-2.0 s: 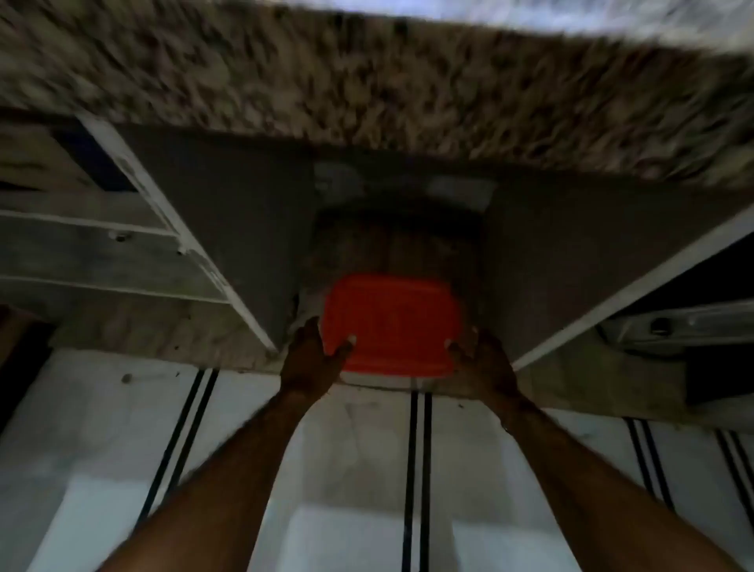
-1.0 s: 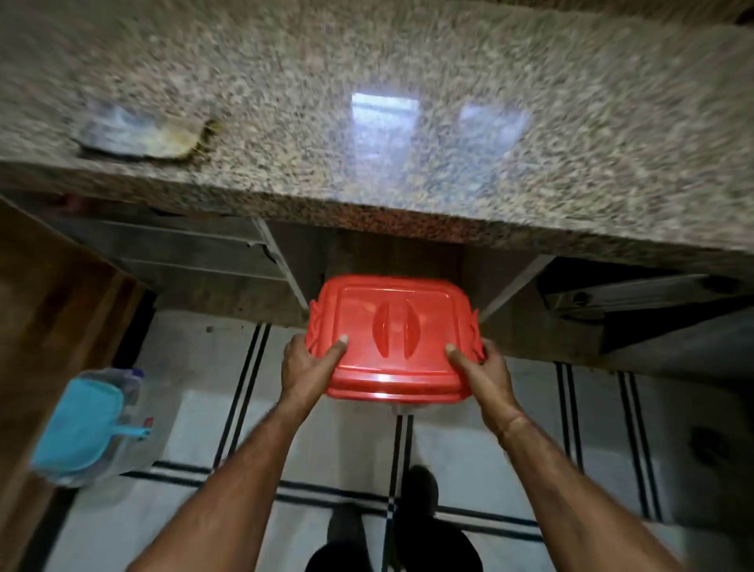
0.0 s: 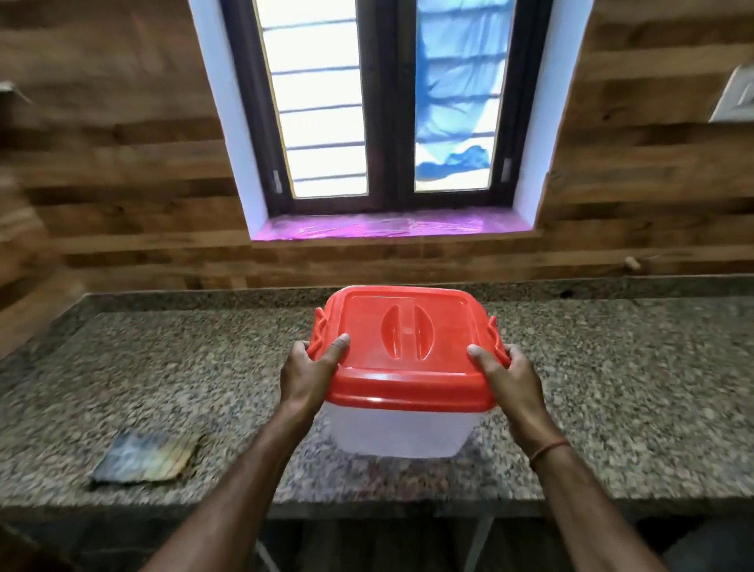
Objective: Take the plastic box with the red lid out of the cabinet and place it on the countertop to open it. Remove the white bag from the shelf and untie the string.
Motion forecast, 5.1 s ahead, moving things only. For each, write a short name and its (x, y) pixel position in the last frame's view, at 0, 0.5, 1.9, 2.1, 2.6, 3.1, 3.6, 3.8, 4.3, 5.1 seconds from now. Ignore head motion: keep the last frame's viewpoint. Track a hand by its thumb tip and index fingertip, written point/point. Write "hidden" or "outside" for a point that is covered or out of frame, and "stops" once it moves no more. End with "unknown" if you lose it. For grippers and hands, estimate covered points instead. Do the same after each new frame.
clear plastic box: (401, 425) (431, 311) (399, 303) (401, 299) (401, 299) (401, 299) (456, 306) (454, 307) (445, 315) (408, 317)
red plastic lid: (408, 343) (414, 317) (409, 316) (407, 316) (403, 301) (504, 271) (563, 359) (549, 373) (542, 384) hidden
left hand: (346, 331)/(324, 342) (367, 294)/(344, 310) (359, 291)/(342, 304) (354, 297)/(338, 307) (353, 285)/(328, 285) (434, 265)/(420, 273) (491, 316)/(471, 292) (487, 317)/(469, 292) (486, 321)/(467, 296) (260, 256)/(233, 245)
right hand: (471, 344)/(482, 341) (460, 295)/(475, 304) (470, 287)/(469, 298) (464, 291)/(464, 309) (446, 286)/(473, 281) (553, 273)/(572, 264) (605, 359)/(618, 350) (588, 369)/(601, 361) (582, 381)/(594, 373) (337, 225)/(342, 224)

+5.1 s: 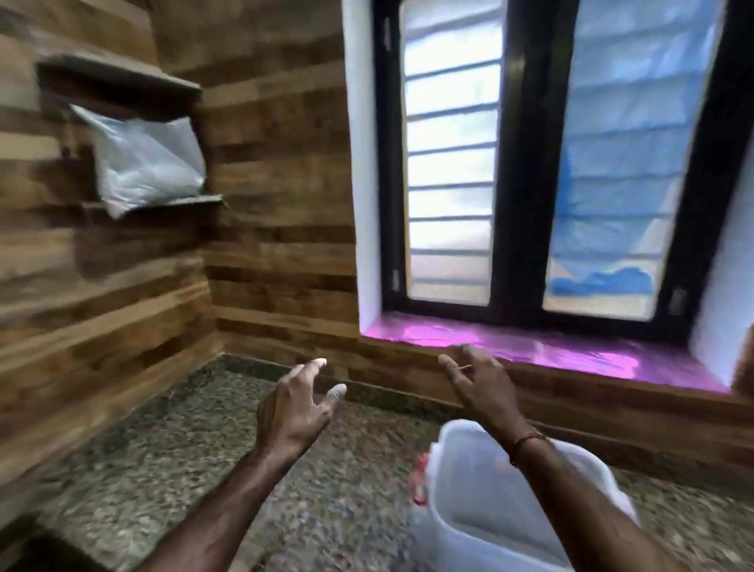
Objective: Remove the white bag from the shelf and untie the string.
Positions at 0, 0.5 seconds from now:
left hand: (349, 385)/(327, 362) (167, 238)/(147, 222)
right hand: (440, 359)/(446, 355) (243, 224)/(253, 220)

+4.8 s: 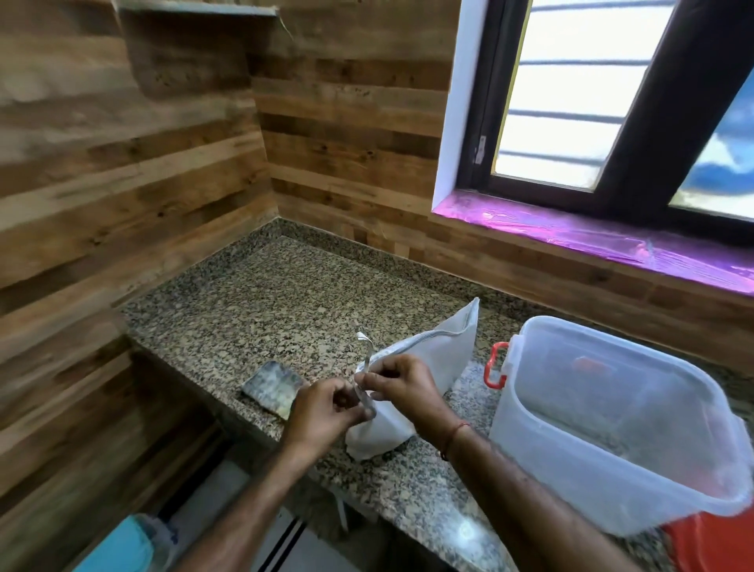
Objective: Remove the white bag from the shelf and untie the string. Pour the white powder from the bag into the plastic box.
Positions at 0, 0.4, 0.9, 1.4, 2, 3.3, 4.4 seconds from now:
white bag: (424, 372) (411, 392) (405, 397) (407, 385) (396, 382) (393, 392) (417, 322)
left hand: (375, 411)/(361, 411) (364, 403)/(359, 417) (410, 364)/(392, 361) (389, 376)/(377, 376) (359, 405)/(364, 377) (363, 426)/(369, 428) (363, 359)/(365, 327)
right hand: (357, 379)/(365, 386) (379, 366)/(384, 374) (412, 336)/(426, 350) (474, 294)/(477, 306) (461, 325)/(469, 321) (438, 332)/(459, 337) (441, 278)/(465, 285)

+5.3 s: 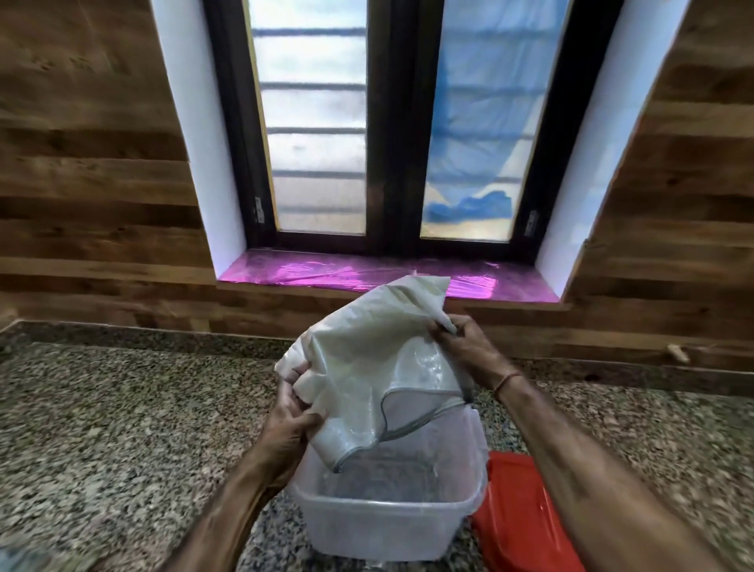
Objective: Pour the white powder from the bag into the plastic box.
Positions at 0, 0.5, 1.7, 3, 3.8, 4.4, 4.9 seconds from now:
white bag: (375, 360) (376, 378) (369, 393) (373, 427) (381, 437) (389, 433) (395, 421)
left hand: (337, 418)/(321, 364) (324, 368)/(309, 364) (322, 416)/(304, 371) (304, 423)/(301, 429) (317, 381)/(315, 385) (402, 359)/(387, 352) (388, 344)/(383, 353)
right hand: (424, 321)/(423, 339) (424, 365)/(425, 374) (446, 345)/(415, 351) (442, 346)/(439, 346) (470, 365)/(470, 363) (453, 336)/(457, 341) (464, 401)/(452, 395)

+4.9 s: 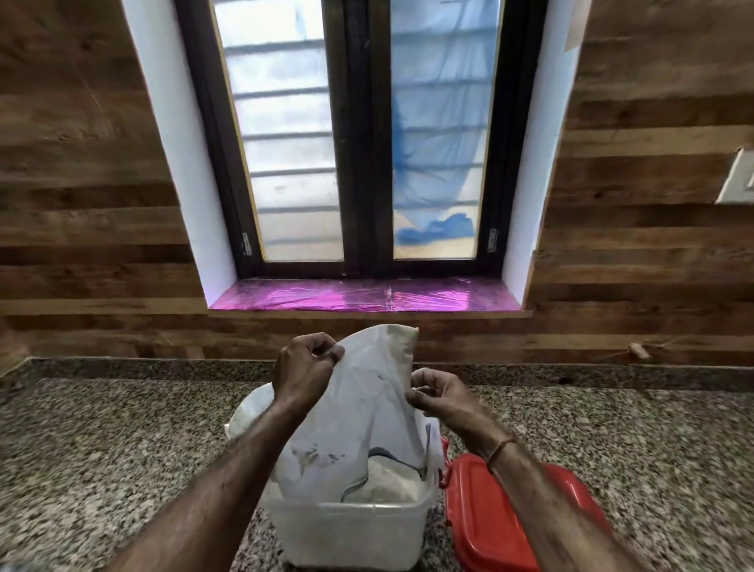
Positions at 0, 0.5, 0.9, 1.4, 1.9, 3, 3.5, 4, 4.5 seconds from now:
white bag: (348, 413) (354, 422) (355, 420) (354, 425) (357, 428) (353, 416) stops
left hand: (341, 348)/(337, 355) (339, 355)/(334, 365) (337, 365)/(326, 375) (346, 367)/(335, 375) (343, 378)/(337, 380) (282, 426)/(282, 426) (300, 436)/(288, 418) (286, 450)/(289, 438) (280, 446)/(285, 443)
right hand: (402, 390)/(402, 391) (420, 376)/(427, 383) (405, 352)/(412, 363) (392, 344)/(395, 342) (393, 348)/(402, 349) (353, 349)/(357, 352) (334, 352)/(342, 357) (316, 353)/(321, 354) (345, 337)/(344, 341)

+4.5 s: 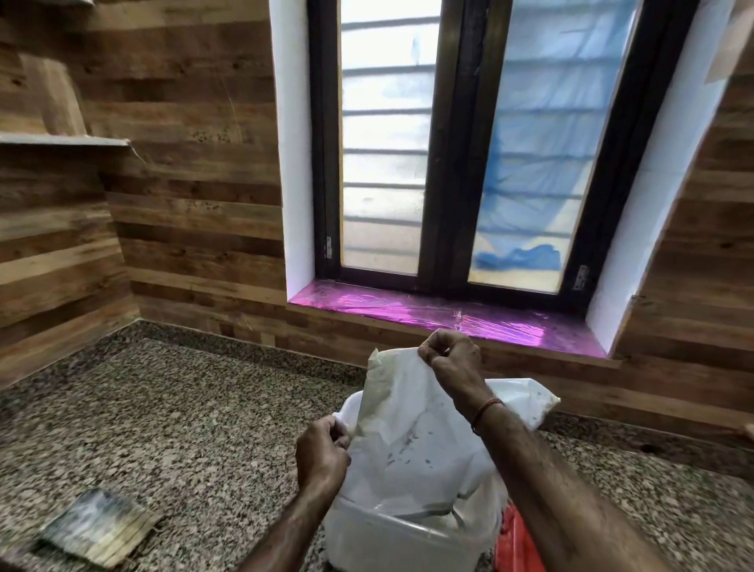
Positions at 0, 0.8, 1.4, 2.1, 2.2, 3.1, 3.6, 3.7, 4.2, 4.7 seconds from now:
white bag: (424, 434) (425, 438) (427, 431) (421, 430) (420, 429) (422, 435) (405, 433) (399, 437) (391, 416) (395, 417)
left hand: (342, 445)/(349, 443) (384, 392)/(370, 385) (369, 446)/(357, 424) (354, 456)/(340, 465) (351, 456)/(339, 465) (380, 374)/(372, 362) (371, 382)/(369, 356) (409, 391)/(403, 359) (399, 376)/(394, 380) (408, 381)/(404, 384)
right hand: (422, 352)/(422, 356) (412, 362)/(421, 366) (379, 353)/(385, 353) (393, 348)/(402, 351) (395, 354)/(400, 356) (394, 363)/(403, 364) (475, 392)/(480, 390) (454, 384)/(457, 381) (483, 350)/(485, 338) (460, 408)/(460, 398)

